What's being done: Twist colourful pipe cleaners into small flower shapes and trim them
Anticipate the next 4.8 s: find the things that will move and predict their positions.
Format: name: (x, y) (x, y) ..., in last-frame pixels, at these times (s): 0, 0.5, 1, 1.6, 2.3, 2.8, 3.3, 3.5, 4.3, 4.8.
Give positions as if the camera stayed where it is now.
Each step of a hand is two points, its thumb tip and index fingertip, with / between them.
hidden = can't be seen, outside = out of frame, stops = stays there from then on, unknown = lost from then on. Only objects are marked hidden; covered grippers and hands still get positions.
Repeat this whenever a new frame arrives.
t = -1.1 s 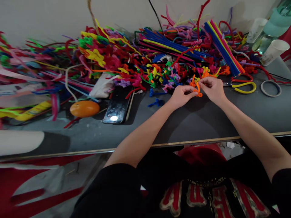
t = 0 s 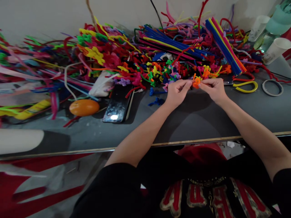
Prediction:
orange pipe cleaner flower: (196, 83) (202, 97) (201, 99) (196, 89) (197, 90) (197, 91) (196, 86) (201, 92) (195, 83) (194, 81)
left hand: (194, 81)/(194, 84) (198, 95)/(199, 94) (197, 96)/(199, 96) (194, 86)/(194, 92) (195, 88)/(194, 93) (197, 86)/(197, 90) (196, 84)/(195, 87) (202, 91)/(199, 93) (195, 82)/(195, 83) (193, 80)/(193, 83)
right hand: (195, 84)/(197, 88) (199, 97)/(203, 97) (199, 99)/(202, 100) (199, 91)/(198, 93) (198, 91)/(198, 92) (197, 91)/(199, 91) (201, 82)/(200, 84) (200, 80)/(200, 81) (196, 84)/(194, 85) (193, 85)/(191, 83)

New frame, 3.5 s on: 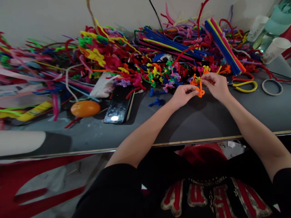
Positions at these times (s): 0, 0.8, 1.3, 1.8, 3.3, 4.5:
orange pipe cleaner flower: (201, 92) (195, 83) (194, 82) (194, 81) (195, 83) (196, 88)
left hand: (201, 91)/(199, 93) (195, 82)/(194, 83) (193, 81)/(193, 83) (192, 81)/(192, 80) (192, 82)/(193, 81) (197, 87)/(197, 85)
right hand: (200, 80)/(200, 81) (196, 84)/(194, 85) (193, 85)/(191, 83) (193, 86)/(190, 83) (193, 84)/(198, 94) (193, 88)/(195, 94)

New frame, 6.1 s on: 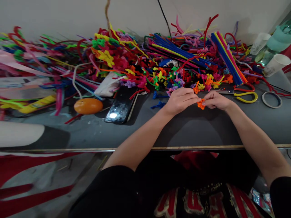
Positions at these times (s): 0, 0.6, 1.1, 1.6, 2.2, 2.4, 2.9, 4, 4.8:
orange pipe cleaner flower: (201, 104) (205, 109) (201, 100) (199, 99) (198, 94) (198, 94) (197, 93) (196, 91) (200, 97)
left hand: (198, 101)/(200, 101) (199, 106)/(202, 107) (199, 100)/(198, 102) (200, 96)/(198, 99) (200, 92)/(197, 96) (199, 92)/(197, 95) (197, 92)/(196, 94) (197, 90)/(195, 92) (202, 97)/(199, 100)
right hand: (200, 105)/(204, 107) (203, 111)/(204, 112) (202, 103)/(205, 107) (197, 101)/(201, 104) (195, 96)/(201, 101) (196, 95)/(201, 101) (195, 96)/(198, 99) (200, 92)/(199, 93) (198, 95)/(197, 95)

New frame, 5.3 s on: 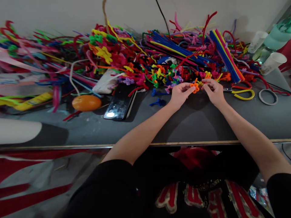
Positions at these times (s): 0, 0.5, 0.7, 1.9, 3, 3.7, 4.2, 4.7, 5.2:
left hand: (197, 87)/(194, 87) (199, 90)/(197, 87) (195, 85)/(196, 84) (200, 90)/(197, 92) (200, 90)/(194, 99) stops
right hand: (201, 85)/(200, 80) (196, 92)/(198, 90) (199, 89)/(200, 90) (195, 93)/(200, 87) (200, 92)/(198, 96) (200, 92)/(197, 91) stops

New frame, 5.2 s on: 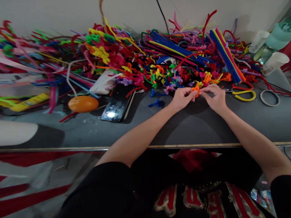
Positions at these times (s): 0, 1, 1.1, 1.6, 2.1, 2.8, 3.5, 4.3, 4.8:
orange pipe cleaner flower: (196, 91) (196, 89) (196, 88) (198, 88) (199, 87) (200, 88) (202, 89) (201, 94) (201, 94)
left hand: (200, 91)/(194, 100) (199, 88)/(194, 98) (198, 87)/(194, 97) (200, 91)/(197, 96) (199, 90)/(198, 93) (199, 90)/(198, 95) (198, 90)/(200, 88) (199, 93)/(200, 92) (198, 93)/(198, 93)
right hand: (199, 92)/(199, 92) (198, 91)/(199, 89) (197, 92)/(198, 86) (199, 90)/(199, 91) (198, 89)/(199, 89) (199, 91)/(198, 90) (200, 92)/(200, 91) (198, 92)/(199, 95) (197, 91)/(200, 96)

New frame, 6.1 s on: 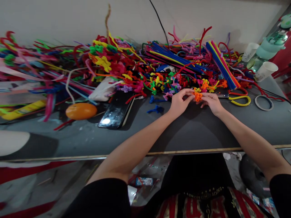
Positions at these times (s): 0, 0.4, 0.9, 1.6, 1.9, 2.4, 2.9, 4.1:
left hand: (194, 96)/(194, 92) (198, 99)/(196, 96) (198, 97)/(195, 97) (199, 97)/(197, 101) (198, 96)/(196, 101) (200, 99)/(197, 103) (200, 100)/(198, 105) (199, 100)/(196, 105)
right hand: (198, 96)/(196, 98) (196, 98)/(194, 92) (200, 97)/(197, 92) (197, 98)/(197, 97) (198, 98)/(198, 97) (199, 102)/(201, 96) (199, 103)/(200, 99) (200, 102)/(200, 101)

